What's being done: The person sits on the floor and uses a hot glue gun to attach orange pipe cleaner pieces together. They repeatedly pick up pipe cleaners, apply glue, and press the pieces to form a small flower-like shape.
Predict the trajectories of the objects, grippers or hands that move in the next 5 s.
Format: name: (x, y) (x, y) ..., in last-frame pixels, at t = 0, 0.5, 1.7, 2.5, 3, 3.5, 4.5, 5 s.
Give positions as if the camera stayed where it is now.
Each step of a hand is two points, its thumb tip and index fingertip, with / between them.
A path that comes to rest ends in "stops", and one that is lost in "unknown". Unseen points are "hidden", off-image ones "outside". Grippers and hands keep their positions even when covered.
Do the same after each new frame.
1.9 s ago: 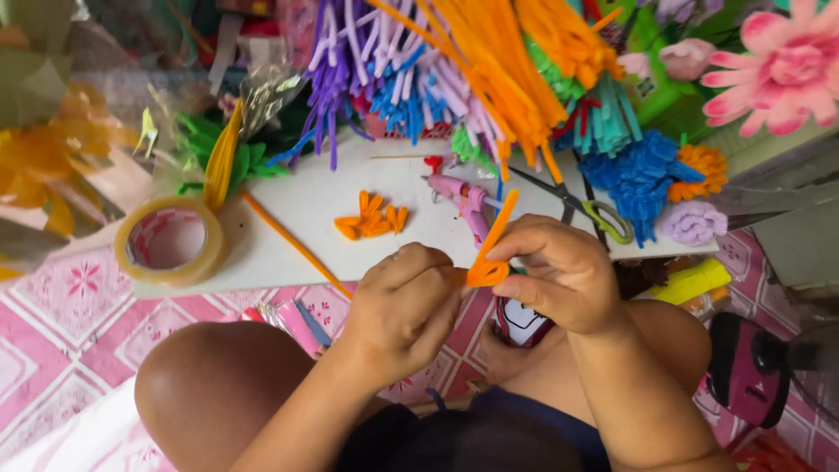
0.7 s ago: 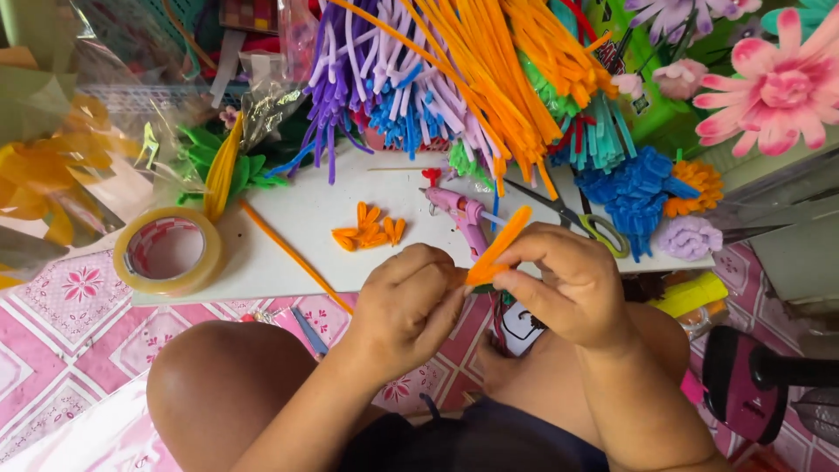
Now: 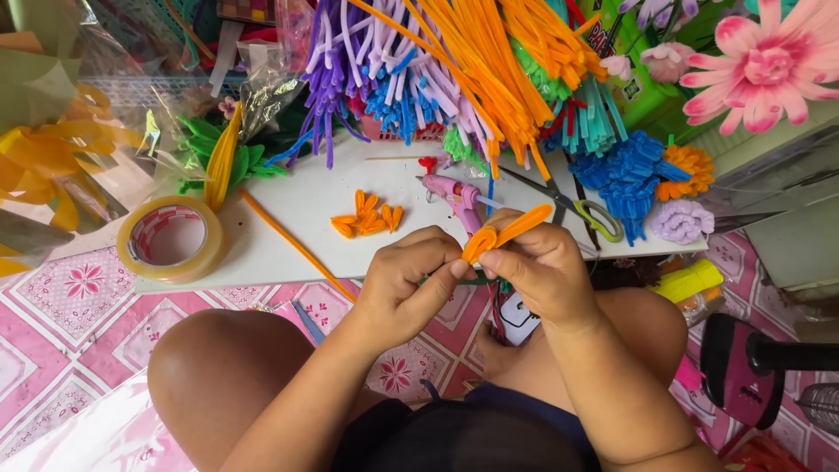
folded orange pipe cleaner petal: (490, 239) (485, 234) (465, 241) (373, 187) (397, 189) (405, 195) (405, 198) (390, 186)
pink hot glue gun: (459, 197) (459, 197) (459, 197) (465, 208) (522, 264) (516, 267) (518, 268) (523, 242)
left hand: (467, 255)/(467, 284) (462, 254)/(454, 265) (444, 261)/(438, 255) (376, 208)/(372, 214) (398, 219)/(397, 222) (405, 226)/(405, 229) (407, 230)/(406, 231) (388, 212)/(388, 217)
right hand: (483, 253)/(476, 249) (481, 249)/(476, 228) (476, 234)/(468, 192) (453, 231)/(465, 222) (503, 291)/(498, 262) (499, 294)/(494, 269) (505, 293)/(506, 270) (506, 264)/(504, 246)

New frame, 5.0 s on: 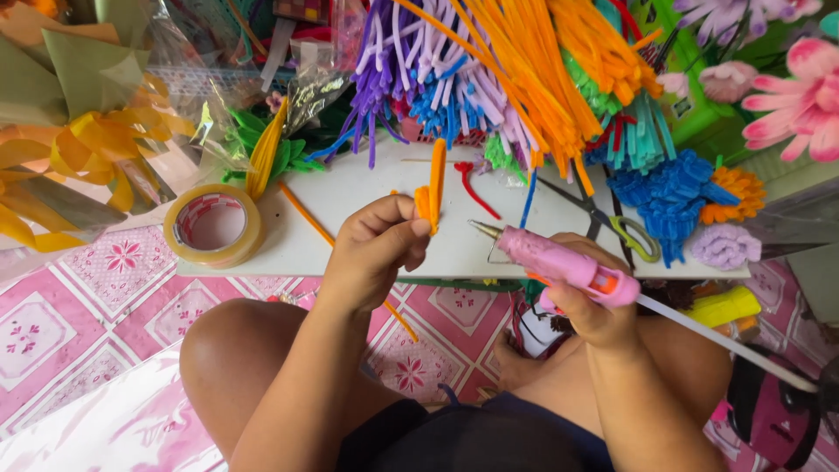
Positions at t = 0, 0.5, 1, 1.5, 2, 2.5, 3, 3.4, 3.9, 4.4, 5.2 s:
folded orange pipe cleaner petal: (430, 198) (438, 207) (444, 214) (438, 216) (422, 205) (434, 206) (506, 250) (501, 247) (488, 240) (480, 243) (477, 239)
pink hot glue gun: (564, 265) (548, 288) (558, 284) (546, 296) (500, 222) (506, 217) stops
left hand: (427, 223)/(426, 228) (435, 237)/(434, 239) (440, 239)/(437, 241) (437, 243)/(433, 243) (416, 222)/(413, 227) (426, 224)/(424, 228) (469, 261)/(468, 260) (467, 259)/(466, 260) (466, 251)/(460, 257) (471, 256)/(465, 262) (475, 251)/(468, 259)
right hand: (542, 284)/(541, 265) (537, 313)/(528, 284) (542, 311)/(533, 281) (533, 325)/(526, 297) (482, 233)/(500, 220) (517, 280)/(544, 258) (560, 245)/(552, 232) (557, 247)/(553, 237) (524, 250)/(521, 243) (497, 248)/(499, 254) (484, 251)/(488, 246)

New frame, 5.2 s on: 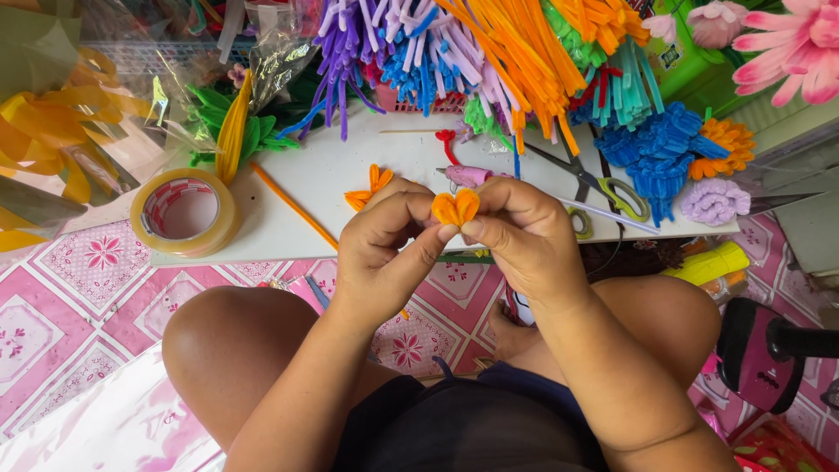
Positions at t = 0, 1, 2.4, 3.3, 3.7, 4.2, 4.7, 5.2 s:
folded orange pipe cleaner petal: (455, 207) (436, 240) (447, 230) (483, 211) (495, 229) (501, 236) (512, 257) (496, 216)
left hand: (452, 220)/(445, 229) (460, 245)/(462, 237) (473, 233)/(473, 233) (477, 228)/(475, 234) (482, 243)/(477, 248) (487, 255)/(484, 258) (500, 269)/(494, 273) (482, 228)/(475, 236)
right hand: (463, 220)/(468, 215) (466, 253)/(470, 259) (471, 247)/(469, 249) (511, 217)/(502, 195) (507, 245)/(503, 231) (536, 242)/(517, 229) (511, 243)/(504, 238) (527, 231)/(518, 210)

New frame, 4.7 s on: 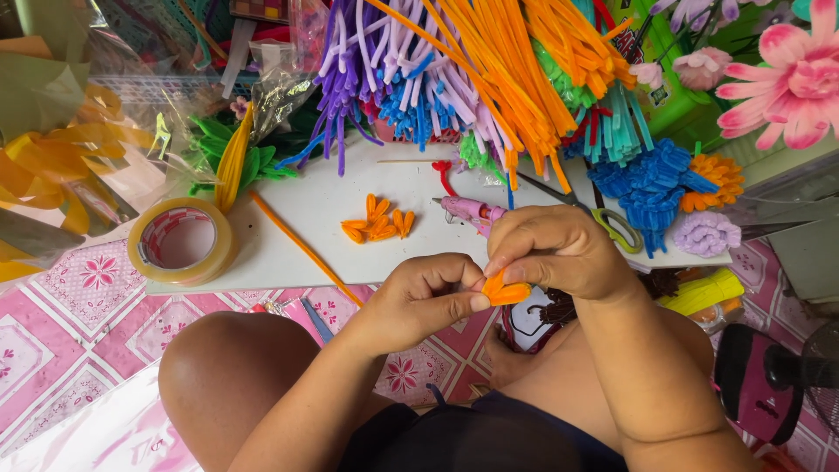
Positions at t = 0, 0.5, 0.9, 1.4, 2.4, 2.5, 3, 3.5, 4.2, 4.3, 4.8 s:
folded orange pipe cleaner petal: (503, 290) (488, 249) (479, 236) (475, 239) (488, 265) (495, 276) (497, 301) (495, 301) (468, 245) (460, 240) (429, 223)
left hand: (491, 301)/(486, 304) (474, 260)/(467, 267) (461, 246)/(457, 253) (456, 246)/(452, 249) (469, 267)/(465, 271) (477, 280)/(474, 284) (484, 307)/(475, 311) (480, 305)/(472, 309) (459, 262)/(457, 267) (453, 260)/(454, 266) (420, 240)/(417, 245)
right hand: (503, 277)/(496, 271) (518, 264)/(509, 243) (524, 244)/(503, 222) (505, 243)/(481, 235) (534, 230)/(512, 225) (510, 255)/(495, 249) (495, 281)/(485, 278) (494, 298)/(479, 292) (487, 260)/(481, 250) (481, 253)/(475, 248) (440, 225)/(439, 211)

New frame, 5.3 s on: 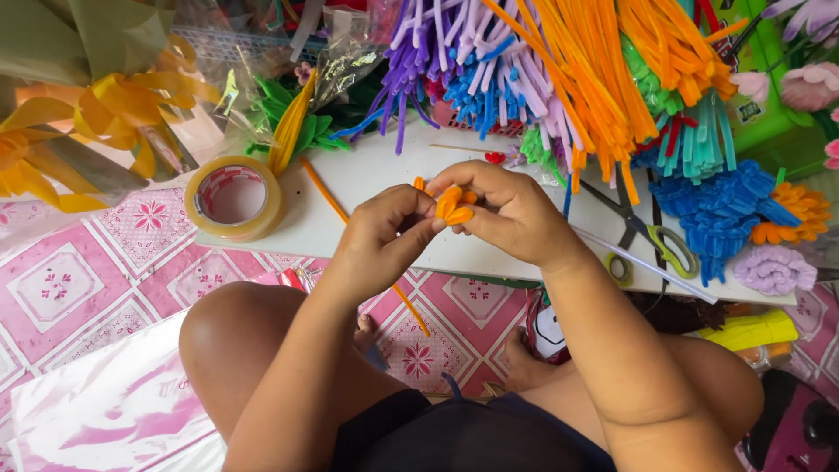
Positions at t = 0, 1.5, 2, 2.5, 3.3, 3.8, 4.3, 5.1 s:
folded orange pipe cleaner petal: (454, 206) hidden hidden (415, 189) (415, 189) (415, 189) hidden hidden
long orange pipe cleaner: hidden hidden hidden (566, 56) (444, 142) (568, 154) (618, 42) (490, 118)
left hand: (439, 221)/(434, 222) (586, 114)/(613, 102) (608, 61)/(612, 64) (558, 60)/(538, 25) (310, 91)/(350, 85) (411, 145)/(417, 136) (469, 164)/(466, 162) (497, 194)/(494, 199)
right hand: (452, 211)/(433, 187) (609, 237)/(584, 236) (552, 318)/(544, 311) (565, 155)/(621, 58) (559, 208)/(554, 186) (766, 187)/(732, 169) (655, 185)/(665, 161) (520, 202)/(512, 191)

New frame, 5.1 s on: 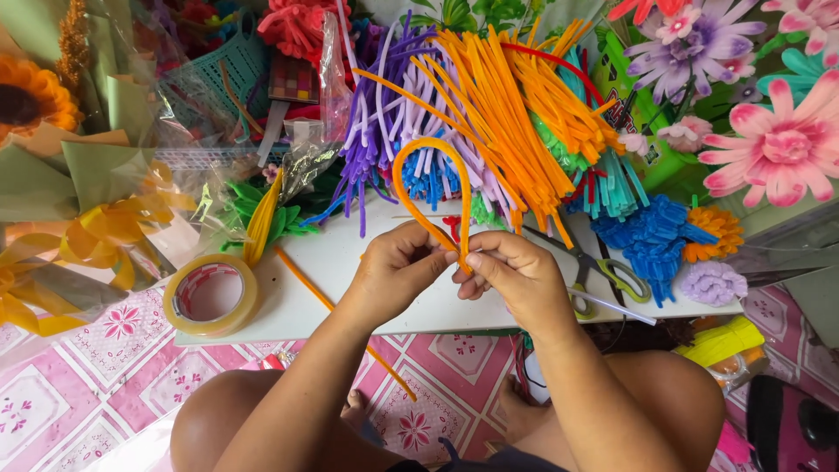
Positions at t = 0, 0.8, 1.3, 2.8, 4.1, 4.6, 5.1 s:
pink hot glue gun: (491, 270) (491, 270) (491, 270) (491, 270) (582, 304) stops
long orange pipe cleaner: (431, 190) (422, 194) (419, 192) (432, 274) (478, 273) (480, 290) (484, 294)
left hand: (449, 253)/(447, 258) (454, 256)/(453, 252) (453, 249)/(454, 248) (412, 245)/(406, 217) (471, 279)/(476, 306) (469, 295)/(478, 325) (472, 300)/(479, 329)
right hand: (470, 258)/(463, 248) (463, 280)/(459, 272) (459, 282)/(457, 286) (502, 299)/(497, 308) (597, 331)/(562, 291) (600, 325)/(555, 305) (600, 331)/(553, 309)

